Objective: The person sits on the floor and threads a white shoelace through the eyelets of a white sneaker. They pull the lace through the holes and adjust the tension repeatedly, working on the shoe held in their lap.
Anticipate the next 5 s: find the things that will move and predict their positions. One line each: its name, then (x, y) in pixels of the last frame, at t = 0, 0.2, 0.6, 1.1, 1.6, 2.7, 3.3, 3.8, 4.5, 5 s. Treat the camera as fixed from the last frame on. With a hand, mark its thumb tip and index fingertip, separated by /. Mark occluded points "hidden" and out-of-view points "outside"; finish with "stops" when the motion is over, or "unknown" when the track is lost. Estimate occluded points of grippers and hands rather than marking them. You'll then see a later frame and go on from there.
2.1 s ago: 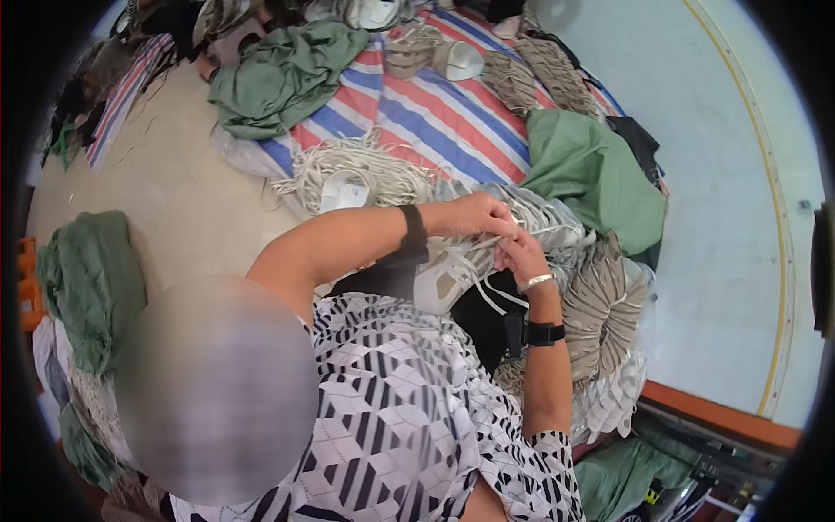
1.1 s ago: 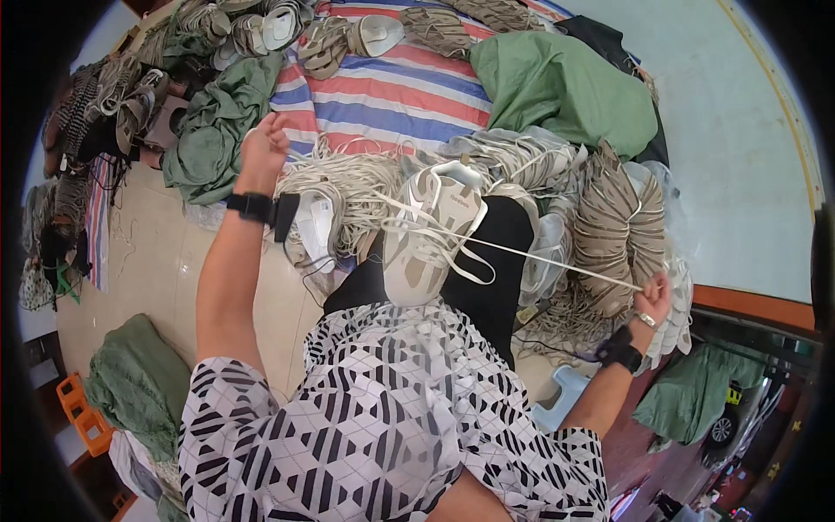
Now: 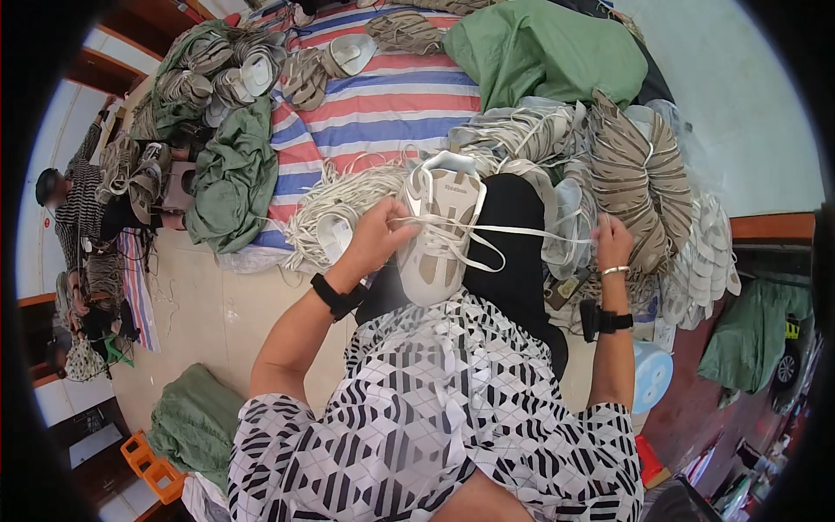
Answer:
left hand: (413, 228)/(406, 216) (403, 223)/(399, 216) (350, 148)/(349, 143) (270, 154)/(276, 155) (316, 218)/(316, 223) (377, 210)/(382, 219) (410, 222)/(409, 233) (418, 215)/(413, 226) (413, 219)/(424, 203) (443, 178)/(444, 191)
right hand: (599, 217)/(596, 213) (486, 254)/(481, 254) (481, 252)/(493, 246) (489, 227)/(487, 221) (548, 260)/(545, 263) (482, 232)/(483, 231) (476, 223)/(480, 222) (537, 137)/(527, 135) (513, 201)/(503, 197) (444, 204)/(435, 205)

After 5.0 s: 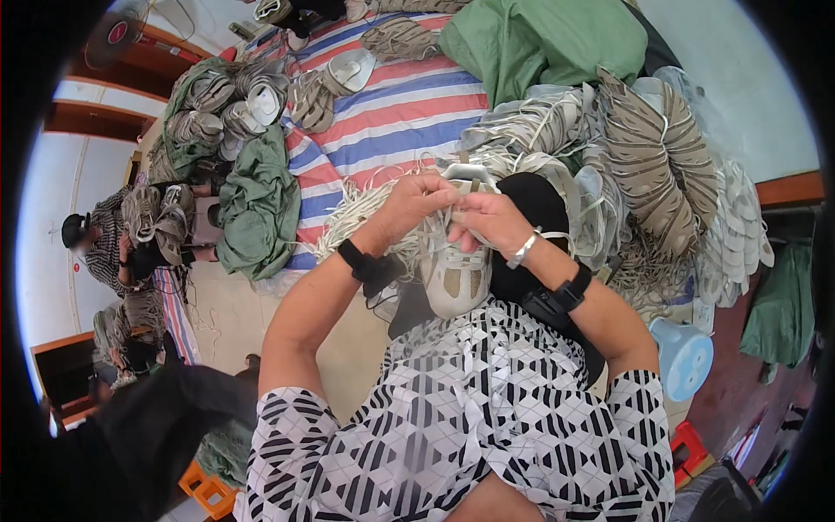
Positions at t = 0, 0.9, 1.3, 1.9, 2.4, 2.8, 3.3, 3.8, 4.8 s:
white shoelace: (463, 249) (471, 252) (487, 255) (484, 255) (484, 255) (483, 254) (485, 254) (483, 254) (467, 251)
left hand: (454, 190)/(459, 202) (416, 211)/(427, 217) (413, 203)/(424, 197) (426, 210)/(435, 204) (428, 214)/(432, 210) (430, 215)/(432, 210) (434, 218)/(438, 212) (432, 219)/(436, 212) (443, 219)/(447, 211)
right hand: (460, 215)/(452, 217) (483, 243)/(479, 234) (456, 258)/(452, 252) (458, 256)/(455, 249) (457, 256)/(455, 250) (458, 255)/(455, 249) (461, 256)/(457, 250) (464, 256)/(457, 250) (484, 251)/(483, 249)

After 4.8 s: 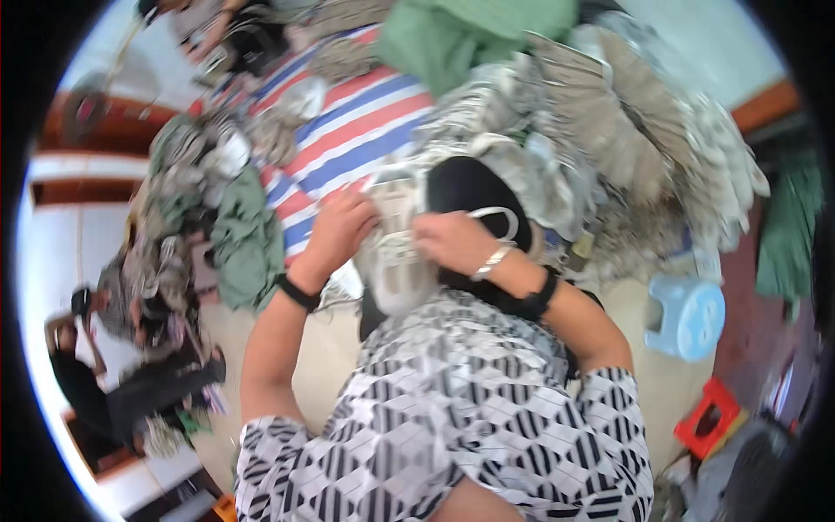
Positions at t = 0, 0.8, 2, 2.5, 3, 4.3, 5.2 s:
white shoelace: (404, 247) (415, 238) (420, 237) (456, 228) (442, 231) (406, 239) (403, 248)
left hand: (376, 222)/(378, 213) (388, 218)/(385, 216) (407, 213)/(408, 213) (436, 227)/(431, 227) (439, 214)/(442, 208) (386, 220)/(381, 221) (378, 221)/(365, 223)
right hand: (420, 244)/(421, 242) (447, 201)/(448, 199) (455, 197)/(457, 196) (462, 191)/(464, 190) (452, 177)/(453, 174) (414, 213)/(421, 213) (390, 224)/(395, 218)

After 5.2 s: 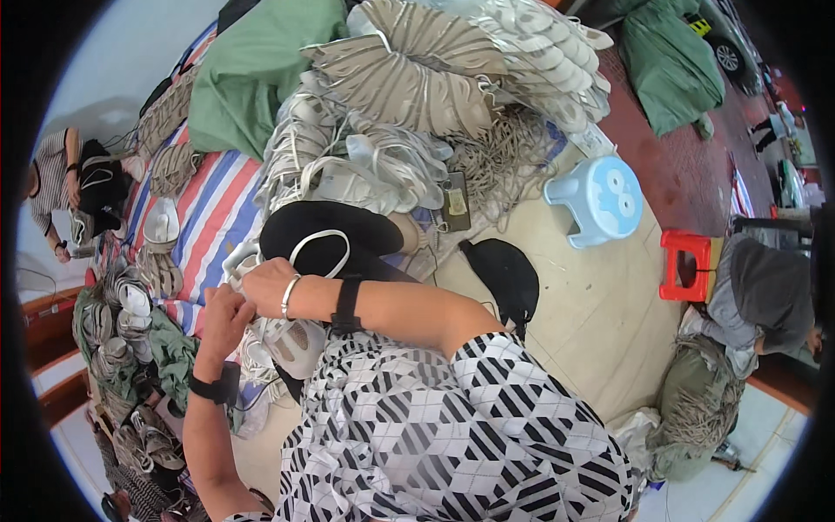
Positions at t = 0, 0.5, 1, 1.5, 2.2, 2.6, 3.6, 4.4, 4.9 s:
white shoelace: (284, 316) (284, 318) (283, 317) (284, 317) (284, 317) (284, 317) (271, 314) (256, 323) (262, 305)
left hand: (251, 307)/(244, 315) (251, 305)/(243, 313) (249, 306)/(240, 315) (247, 305)/(241, 313) (248, 305)/(238, 314) (252, 307)/(240, 316) (230, 316)/(230, 329) (166, 380)/(166, 364) (161, 389)/(155, 383)
right hand: (261, 304)/(263, 295) (262, 305)/(263, 298) (260, 307)/(258, 297) (259, 305)/(259, 297) (260, 305)/(258, 297) (261, 307)/(263, 296) (264, 244)/(280, 247) (305, 297)/(310, 294) (408, 115)/(426, 128)

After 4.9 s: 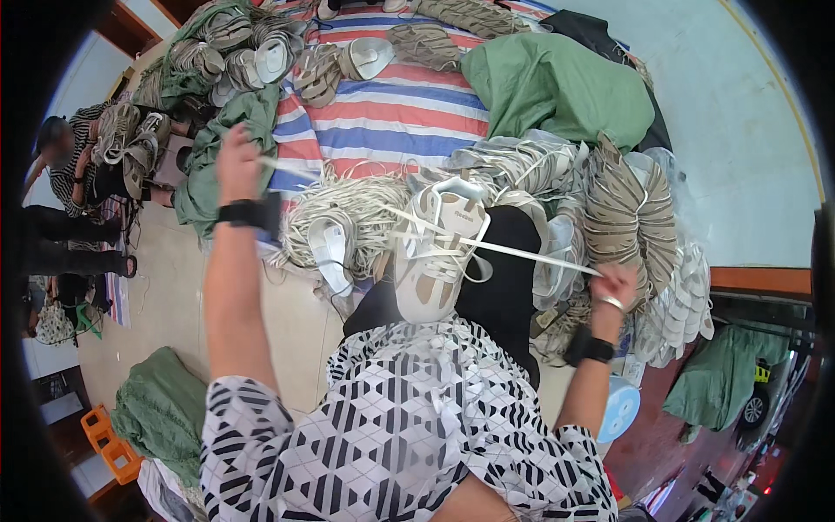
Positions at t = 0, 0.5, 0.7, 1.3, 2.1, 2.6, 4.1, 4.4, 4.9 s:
white shoelace: (446, 241) (468, 252) (465, 259) (450, 252) (447, 249) (447, 246) (439, 249) stops
left hand: (238, 147)/(239, 136) (455, 249)/(476, 243) (461, 254)/(468, 246) (407, 246)/(411, 243) (400, 236)/(395, 227) (352, 189)/(357, 182) (416, 228)/(409, 232) (419, 226)/(405, 229) (412, 230)/(429, 215)
right hand: (621, 265)/(619, 282) (525, 253)/(520, 251) (473, 286)/(471, 267) (501, 257)/(500, 242) (517, 260)/(520, 250) (571, 274)/(568, 271) (480, 251)/(479, 250) (479, 248)/(482, 251) (479, 242)/(477, 235)

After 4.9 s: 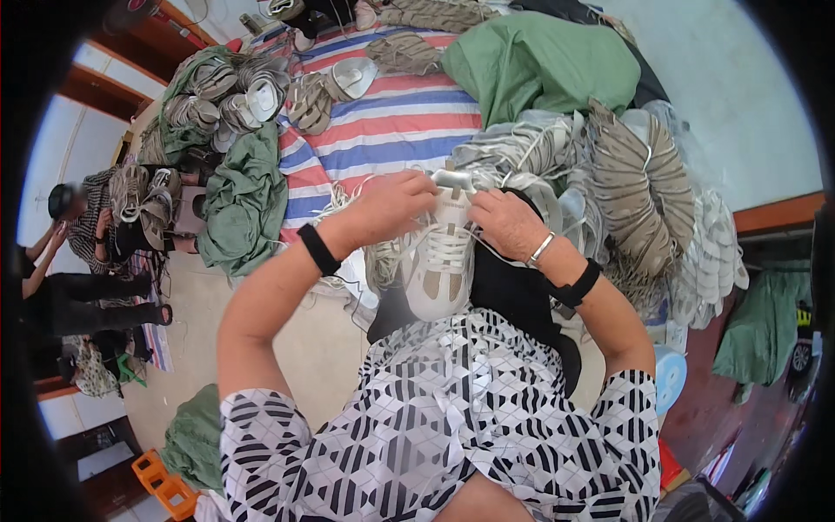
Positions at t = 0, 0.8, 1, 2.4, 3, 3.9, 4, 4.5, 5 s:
white and beige sneaker: (440, 245) (448, 250) (456, 246) (449, 244) (446, 243) stops
white shoelace: (446, 244) (457, 248) (467, 234) (492, 216) (464, 233) (452, 243) stops
left hand: (415, 228)/(427, 211) (450, 217)/(444, 217) (444, 204)/(445, 206) (439, 198)/(451, 176) (329, 165)/(330, 172) (422, 229)/(422, 229) (421, 231)/(419, 236) (428, 221)/(421, 229) (418, 225)/(431, 210)
right hand: (483, 228)/(479, 221) (479, 228)/(488, 225) (515, 162)/(504, 163) unknown

